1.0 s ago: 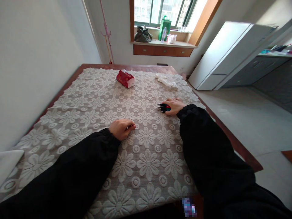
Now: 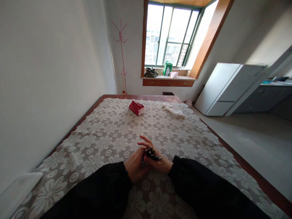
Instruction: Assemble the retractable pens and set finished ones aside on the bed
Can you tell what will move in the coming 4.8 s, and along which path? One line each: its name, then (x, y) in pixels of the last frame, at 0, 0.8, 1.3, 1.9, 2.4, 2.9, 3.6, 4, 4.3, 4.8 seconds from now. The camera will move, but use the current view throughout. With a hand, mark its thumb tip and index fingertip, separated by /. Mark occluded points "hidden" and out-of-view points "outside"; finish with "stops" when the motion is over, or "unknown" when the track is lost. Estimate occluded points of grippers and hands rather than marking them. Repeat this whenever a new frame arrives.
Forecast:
bunch of retractable pens: (151, 155) (119, 136) (119, 139) (118, 139) (121, 139) (117, 138) stops
turquoise retractable pen: hidden hidden hidden hidden hidden hidden (145, 149) (143, 152) (142, 155) (144, 152)
left hand: (150, 164)/(151, 151) (116, 139)/(121, 135) (115, 142)/(120, 136) (115, 143)/(124, 134) (119, 141)/(119, 139) (119, 141)/(119, 140) (144, 150)/(142, 147) (140, 152)/(141, 154) (139, 153)/(136, 159) (140, 150)/(138, 155)
right hand: (143, 159)/(138, 145) (148, 148)/(146, 139) (147, 149)/(144, 144) (146, 149)/(144, 145) (147, 149)/(144, 145) (147, 148)/(145, 145) (145, 150)/(144, 150) (145, 154)/(147, 154) (144, 158)/(147, 158) (146, 154)/(147, 155)

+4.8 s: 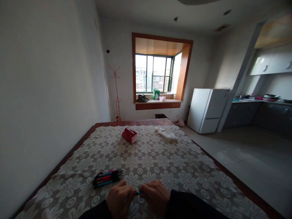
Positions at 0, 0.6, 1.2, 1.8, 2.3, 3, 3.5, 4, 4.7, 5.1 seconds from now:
black pen grip section: hidden hidden hidden (135, 189) (132, 185) (129, 182) (128, 183) (134, 187) stops
thin white ink refill: hidden hidden hidden hidden (139, 182) (139, 182) (140, 182) (141, 185) (140, 188) (136, 196)
left hand: (134, 191)/(132, 199) (136, 193)/(134, 197) (135, 192)/(135, 196) (134, 191)/(136, 193) (130, 187)/(134, 186) (124, 186)/(130, 182) (122, 187)/(129, 183) (127, 189)/(136, 187) (127, 190)/(134, 190) (130, 188)/(134, 188)
right hand: (141, 196)/(143, 197) (141, 197)/(142, 197) (141, 195)/(141, 195) (142, 191)/(142, 192) (147, 180)/(145, 182) (149, 181)/(147, 183) (150, 182)/(147, 183) (147, 184)/(145, 184) (146, 185)/(144, 186) (145, 191)/(142, 192)

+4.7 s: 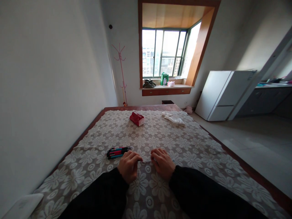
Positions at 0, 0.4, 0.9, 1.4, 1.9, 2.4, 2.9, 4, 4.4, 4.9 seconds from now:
thin white ink refill: (147, 161) (144, 167) (147, 166) (150, 165) (150, 165) (151, 165) (152, 166) (148, 166) (148, 166) (148, 168)
left hand: (136, 162)/(142, 162) (138, 161)/(142, 161) (144, 172)/(144, 167) (142, 165)/(143, 166) stops
right hand: (153, 160)/(151, 161) (152, 164)/(149, 165) (158, 165)/(151, 161) (161, 158)/(159, 158) (151, 167)/(151, 163) (151, 165)/(151, 164) (149, 168)/(151, 164) (154, 166)/(153, 167) (154, 166)/(153, 167) (151, 166)/(151, 166)

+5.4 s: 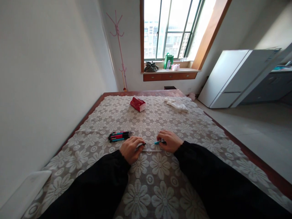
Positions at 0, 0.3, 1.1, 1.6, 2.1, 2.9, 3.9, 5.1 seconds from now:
turquoise retractable pen: (159, 143) (154, 143) (152, 143) (152, 143) (152, 142) (153, 142) (153, 143) (155, 141)
thin white ink refill: (151, 151) (151, 151) (148, 147) (148, 147) (149, 145) (147, 143) (152, 144) (148, 142)
right hand: (160, 143)/(158, 142) (156, 143)/(155, 143) (154, 147)/(154, 147) (154, 148)/(153, 148) (154, 143)/(154, 145) (156, 141)/(155, 143) (152, 145)/(153, 144) (157, 141)/(155, 142)

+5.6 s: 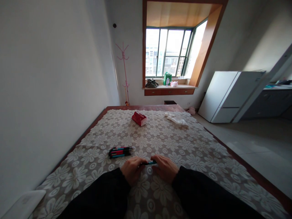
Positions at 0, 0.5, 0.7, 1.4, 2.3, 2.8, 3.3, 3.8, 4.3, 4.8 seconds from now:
left hand: (144, 165)/(148, 164) (146, 167)/(148, 166) (146, 166)/(149, 164) (146, 168)/(150, 165) (148, 170)/(148, 166) (147, 168)/(146, 164) (148, 170)/(147, 165) (147, 167)/(146, 163) stops
right hand: (154, 165)/(151, 163) (153, 165)/(152, 167) (151, 168)/(150, 163) (151, 166)/(150, 165) (150, 169)/(151, 167) (150, 170)/(148, 167) (149, 169)/(151, 167) (149, 170)/(150, 165) (150, 167)/(153, 168) (149, 169)/(150, 166)

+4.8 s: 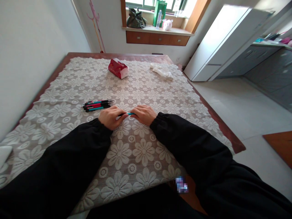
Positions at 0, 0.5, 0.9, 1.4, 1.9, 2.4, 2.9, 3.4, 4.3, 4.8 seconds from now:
left hand: (127, 115)/(126, 114) (128, 115)/(126, 112) (128, 116)/(127, 114) (128, 116)/(126, 113) (128, 115)/(125, 112) (127, 115)/(125, 112) (127, 114)/(126, 112) (126, 114)/(126, 113) (124, 110)/(124, 110) (124, 112)/(122, 117)
right hand: (129, 117)/(131, 114) (130, 115)/(133, 115) (130, 116)/(133, 115) (131, 115)/(133, 114) (131, 114)/(133, 113) (130, 114)/(134, 114) (130, 114)/(134, 114) (130, 114)/(134, 114) (132, 111)/(134, 111) (134, 109)/(134, 108)

